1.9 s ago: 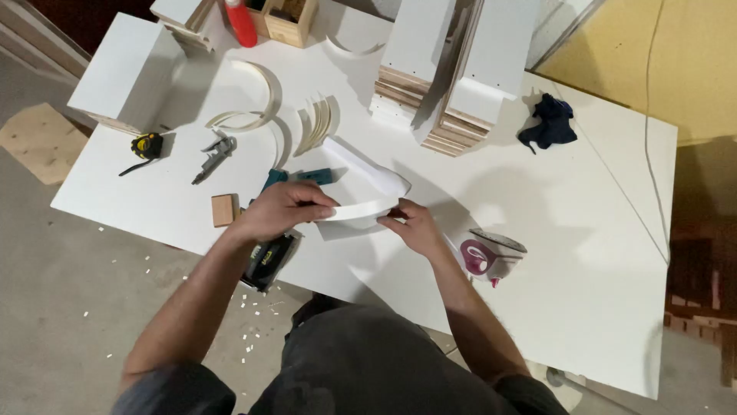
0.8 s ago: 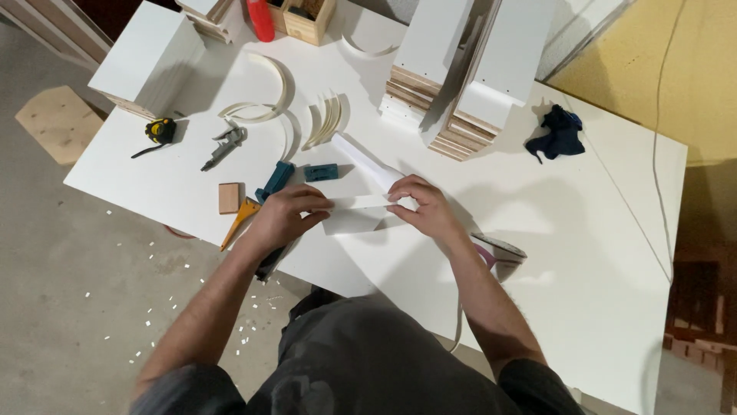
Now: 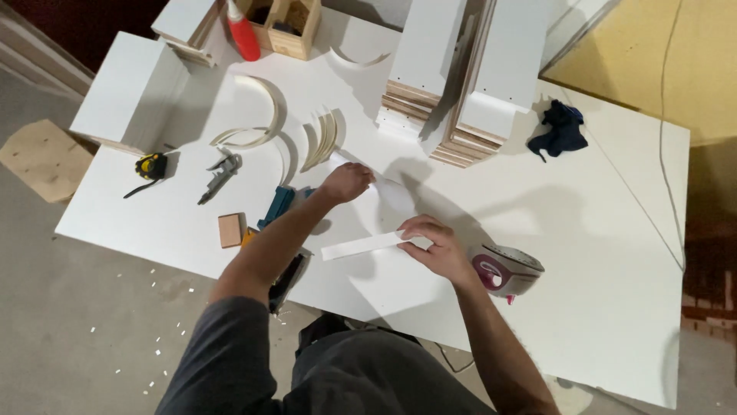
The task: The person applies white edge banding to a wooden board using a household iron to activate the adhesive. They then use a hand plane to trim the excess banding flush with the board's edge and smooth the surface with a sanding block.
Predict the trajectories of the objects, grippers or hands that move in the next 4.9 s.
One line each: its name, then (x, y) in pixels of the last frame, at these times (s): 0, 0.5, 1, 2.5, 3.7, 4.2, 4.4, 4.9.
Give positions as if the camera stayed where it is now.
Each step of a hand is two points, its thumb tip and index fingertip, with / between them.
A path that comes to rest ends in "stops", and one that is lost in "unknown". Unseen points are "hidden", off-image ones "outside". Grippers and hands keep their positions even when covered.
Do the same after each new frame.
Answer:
folded white paper sheet: (380, 188) (389, 160) (392, 228) (376, 242) (357, 241) (360, 241) (357, 243) (350, 248)
purple and white iron: (506, 271) (506, 271) (506, 271) (506, 271) (506, 271) (510, 272) (509, 251) (437, 242)
left hand: (368, 185)/(372, 181) (360, 175)/(366, 164) (352, 244)/(357, 232) (350, 251)/(358, 246) (357, 247)/(350, 235) (356, 248)/(348, 236) (357, 248)/(348, 237) (364, 252)/(355, 241)
right hand: (399, 244)/(402, 237) (399, 240)/(401, 233) (402, 235)/(402, 224) (402, 238)/(405, 241) (417, 276)/(420, 267) (488, 286)/(504, 289) (507, 277)/(514, 274) (437, 247)/(462, 225)

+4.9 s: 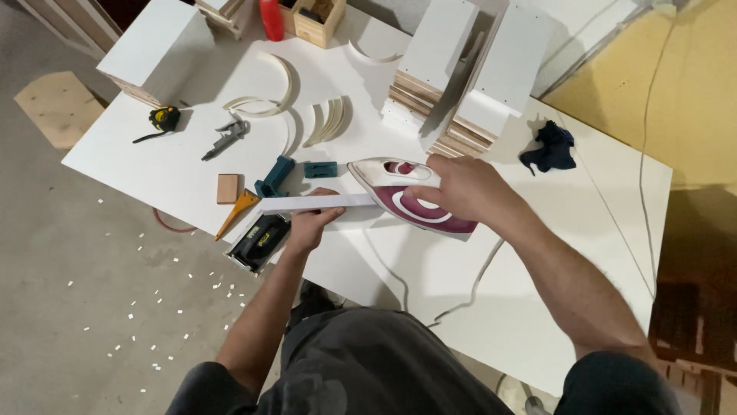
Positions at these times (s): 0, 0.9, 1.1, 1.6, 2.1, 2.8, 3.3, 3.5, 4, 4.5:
folded white paper sheet: (334, 202) (252, 193) (245, 193) (292, 189) (282, 188) (256, 195) (305, 185) (290, 185) (256, 193) (323, 182)
purple and white iron: (412, 196) (312, 186) (303, 184) (387, 186) (366, 186) (320, 188) (402, 187) (377, 188) (312, 187) (439, 187)
left hand: (346, 210)/(339, 200) (349, 213)/(338, 185) (348, 212)/(337, 185) (347, 210)/(340, 197) (347, 212)/(339, 197) (348, 210)/(341, 190) (346, 210)/(341, 197) (349, 210)/(342, 195) (347, 212)/(339, 189) (347, 208)/(341, 195)
right hand: (410, 191)/(436, 181) (318, 189)/(349, 173) (307, 190)/(339, 173) (391, 186)/(418, 168) (364, 189)/(394, 172) (322, 192)/(347, 172) (403, 186)/(429, 171) (373, 190)/(400, 172) (309, 191)/(331, 172) (443, 185)/(467, 175)

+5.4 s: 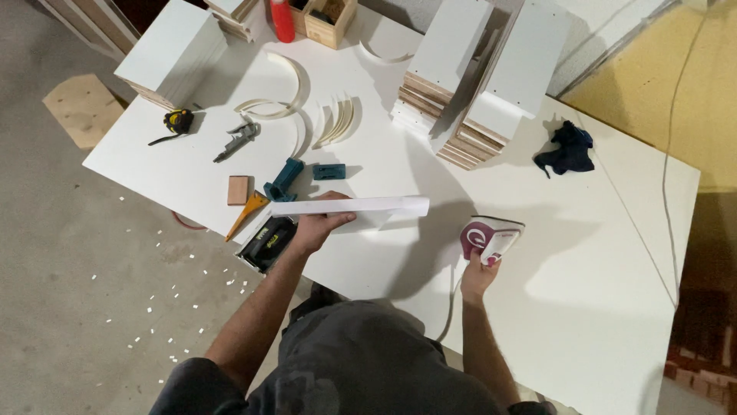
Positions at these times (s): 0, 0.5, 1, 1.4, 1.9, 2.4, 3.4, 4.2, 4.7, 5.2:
white laminated board: (364, 219) (366, 221) (370, 220) (313, 247) (267, 264) (337, 220) (311, 217) (347, 214) (317, 216) (345, 215)
white edge banding strip: hidden hidden (365, 213) (309, 243) (266, 262) (336, 218) (310, 212) (344, 209) (315, 211) (340, 210)
folded white paper sheet: (351, 206) (353, 205) (402, 150) (369, 157) stops
small wooden block: (238, 190) (238, 190) (238, 190) (238, 190) (237, 193) (352, 155) (318, 206) (396, 204) (331, 211) (364, 208)
left hand: (354, 217)/(350, 203) (356, 219)/(353, 204) (356, 228)/(350, 212) (307, 258)/(302, 241) (259, 273)/(257, 259) (329, 227)/(328, 211) (338, 223)/(334, 208) stops
right hand: (473, 248)/(486, 244) (429, 250)/(433, 251) (445, 181)/(440, 186) (336, 190)/(341, 195) (231, 187)/(234, 190) (349, 171)/(347, 140) (318, 222)/(311, 192) (396, 220)/(395, 190) (332, 223)/(331, 199) (365, 223)/(360, 195)

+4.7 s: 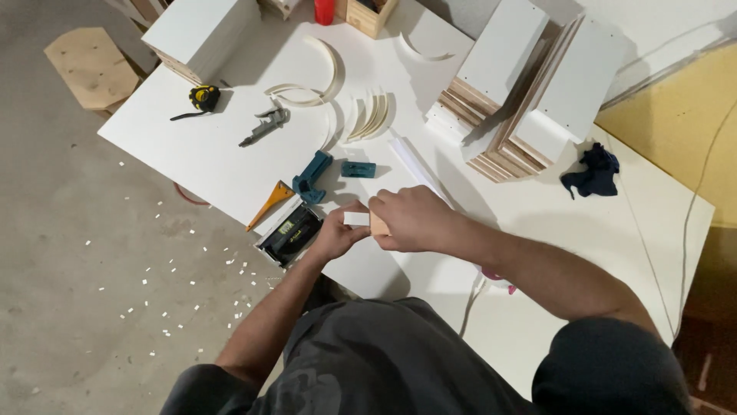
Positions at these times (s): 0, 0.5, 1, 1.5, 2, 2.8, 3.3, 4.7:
white laminated board: (359, 222) (388, 225) (387, 224) (386, 226) (377, 225) (372, 220) (373, 224) hidden
white edge banding strip: (357, 218) (383, 219) (386, 215) (387, 218) (379, 219) (374, 208) hidden hidden
small wooden block: (379, 222) (413, 223) (432, 217) (423, 202) stops
large teal end cutter with plunger: (312, 176) (312, 176) (312, 176) (317, 179) (301, 183) (405, 178) (407, 183) (410, 203)
left hand: (378, 233)/(376, 218) (380, 231)/(378, 218) (379, 226)/(377, 210) (316, 186)/(336, 180) (306, 174)/(309, 173) (416, 203)/(396, 187) (426, 217)/(404, 178) (408, 223)/(404, 203)
right hand: (380, 235)/(380, 210) (415, 240)/(410, 209) (412, 229)/(425, 221) (402, 249)/(409, 225) (402, 244)/(403, 233) (395, 234)/(398, 226) (396, 233)/(397, 224) (419, 226)/(429, 215)

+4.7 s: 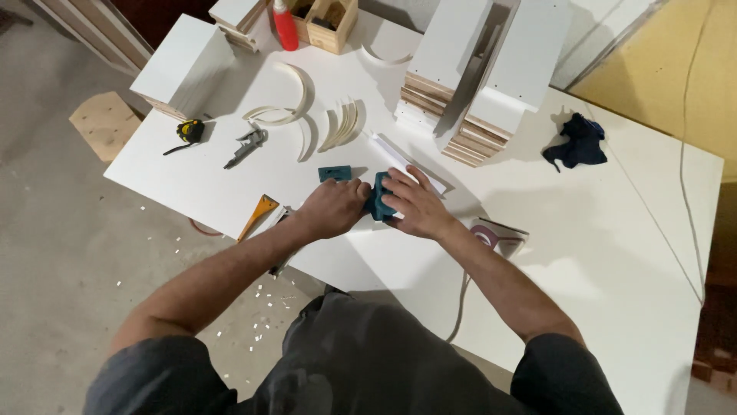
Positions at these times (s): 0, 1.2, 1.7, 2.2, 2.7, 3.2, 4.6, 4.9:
white laminated board: hidden (346, 213) (347, 215) (325, 227) (317, 235) (326, 228) (322, 213) (327, 215)
white edge banding strip: hidden (338, 197) (344, 195) hidden hidden hidden (314, 200) (322, 202)
large teal end cutter with plunger: (381, 196) (368, 278) (337, 271) (318, 228) (304, 216) (306, 199) (245, 253) (198, 224)
left hand: (367, 210)/(362, 192) (323, 215)/(310, 172) (327, 210)/(318, 200) (331, 209)/(323, 202) (321, 213)/(314, 204) (321, 219)/(318, 202) (219, 256)/(238, 225) (191, 228)/(147, 235)
right hand: (378, 211)/(380, 197) (358, 286)/(348, 257) (333, 296)/(350, 263) (335, 238)/(334, 223) (317, 227)/(318, 214) (322, 216)/(325, 194) (311, 231)/(322, 194) (330, 217)/(330, 201)

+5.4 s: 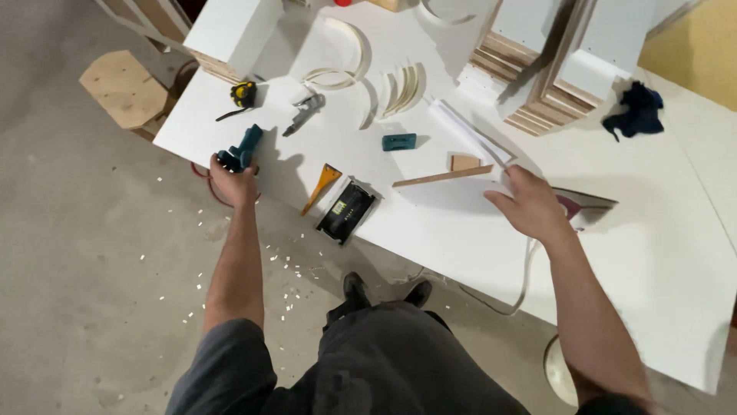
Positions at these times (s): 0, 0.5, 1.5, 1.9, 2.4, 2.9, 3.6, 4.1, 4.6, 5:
white laminated board: (447, 188) (461, 253) (428, 223) (429, 224) (426, 221) (427, 222) (426, 221) (422, 221) (451, 220) (434, 222)
small teal edge trimmer: (400, 142) (400, 142) (400, 142) (404, 141) (369, 277) (378, 269) (445, 304) (354, 301) (350, 291) (371, 282)
left hand: (253, 167)/(214, 153) (271, 174)/(224, 153) (369, 179)/(363, 167) (402, 143)/(398, 136) (428, 252)/(437, 253) (429, 271)/(441, 263) (430, 270)/(441, 263) (385, 250)/(414, 273) (435, 275)/(443, 272) (430, 278)/(441, 273)
right hand: (488, 196)/(507, 183) (490, 292)/(485, 294) (431, 267)/(411, 273) (364, 263)/(356, 260) (373, 280)/(385, 291) (382, 273)/(393, 284) (450, 304)/(454, 315) (365, 304)/(357, 307) (358, 292)/(358, 298) (375, 284)/(383, 294)

